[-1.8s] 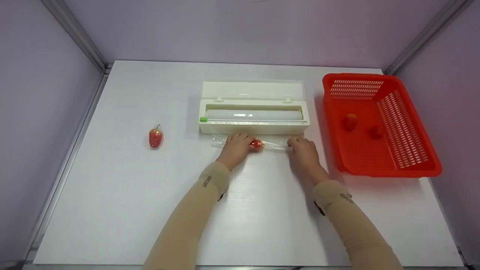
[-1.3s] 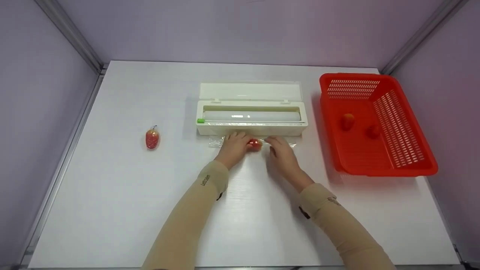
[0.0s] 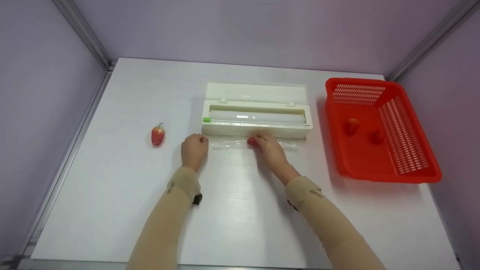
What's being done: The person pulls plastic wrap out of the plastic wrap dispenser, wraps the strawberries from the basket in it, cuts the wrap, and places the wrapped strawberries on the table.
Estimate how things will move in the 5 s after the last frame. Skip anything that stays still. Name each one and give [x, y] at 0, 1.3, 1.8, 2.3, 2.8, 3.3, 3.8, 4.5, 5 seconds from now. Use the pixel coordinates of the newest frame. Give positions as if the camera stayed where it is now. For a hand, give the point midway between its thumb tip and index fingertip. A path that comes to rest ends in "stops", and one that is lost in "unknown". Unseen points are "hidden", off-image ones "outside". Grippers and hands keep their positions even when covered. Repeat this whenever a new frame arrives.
clear plastic wrap sheet: [244, 143] [255, 144] [255, 144] [255, 144] [255, 144] [255, 144] [255, 144] [247, 141] [246, 140]
green slide cutter: [207, 120] [206, 120] hidden hidden hidden hidden [308, 125] stops
left hand: [209, 138] [209, 114] [212, 113] [213, 114] [213, 114] [214, 114] [214, 114] [213, 114] [209, 110]
right hand: [257, 140] [210, 117] [214, 120] [238, 123] [303, 123] [311, 126] [278, 137] [257, 141] [257, 139]

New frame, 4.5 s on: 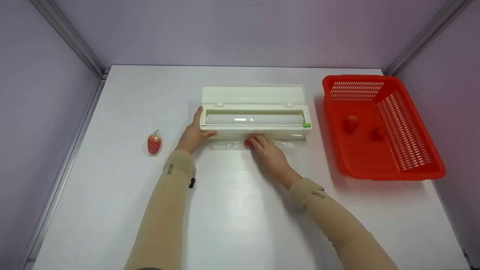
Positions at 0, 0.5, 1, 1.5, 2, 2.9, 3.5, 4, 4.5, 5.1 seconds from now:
red and yellow strawberry: [250, 143] [249, 143] [251, 155] [253, 171] [256, 167] [252, 154] [248, 154] [244, 162] [247, 165] [248, 167]
clear plastic wrap sheet: [245, 145] [245, 143] [252, 151] [254, 164] [259, 164] [254, 155] [254, 153] [252, 162] [249, 163] [248, 166]
left hand: [210, 119] [205, 115] [245, 157] [245, 169] [247, 164] [242, 154] [244, 154] [243, 159] [245, 164] [245, 168]
right hand: [256, 143] [255, 142] [255, 153] [255, 170] [252, 175] [255, 152] [253, 152] [250, 159] [251, 162] [251, 156]

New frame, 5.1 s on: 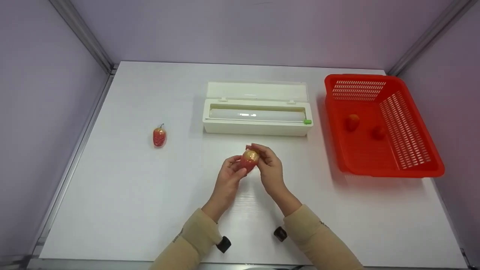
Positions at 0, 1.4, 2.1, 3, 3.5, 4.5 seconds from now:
red and yellow strawberry: [249, 160] [207, 162] [180, 125] [184, 123] stops
clear plastic wrap sheet: [249, 160] [207, 162] [180, 125] [184, 123] stops
left hand: [246, 161] [208, 164] [179, 127] [185, 124] [185, 123] [230, 118]
right hand: [252, 149] [214, 156] [186, 125] [188, 123] [199, 134] [275, 129]

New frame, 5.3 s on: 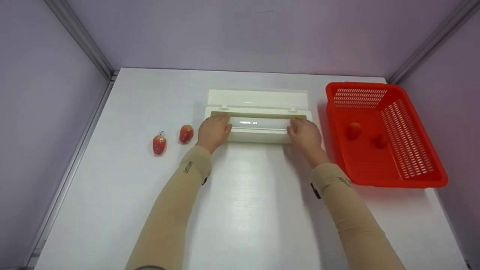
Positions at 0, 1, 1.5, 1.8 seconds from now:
left hand: [231, 120] [224, 115] [224, 109] [223, 105]
right hand: [291, 122] [293, 115] [298, 110] [301, 107]

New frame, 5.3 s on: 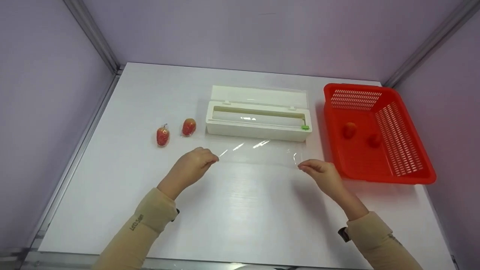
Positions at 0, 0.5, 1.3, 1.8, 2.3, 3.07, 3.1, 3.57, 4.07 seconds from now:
clear plastic wrap sheet: [259, 147] [256, 153] stops
left hand: [218, 160] [218, 174] [220, 176] [215, 176] [244, 166] [246, 171] stops
right hand: [299, 166] [294, 179] [290, 181] [294, 182] [295, 182] [274, 167] [275, 168] [324, 161] [379, 134]

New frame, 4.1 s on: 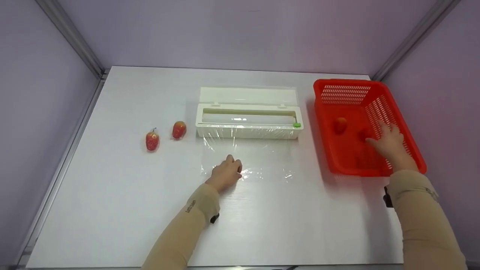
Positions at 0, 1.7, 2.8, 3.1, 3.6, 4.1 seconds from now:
small red fruit with stem: [365, 133] [358, 142] [269, 135] [254, 157] [251, 164] [250, 163]
right hand: [369, 128] [351, 141] [268, 134] [253, 156] [249, 162] [250, 162]

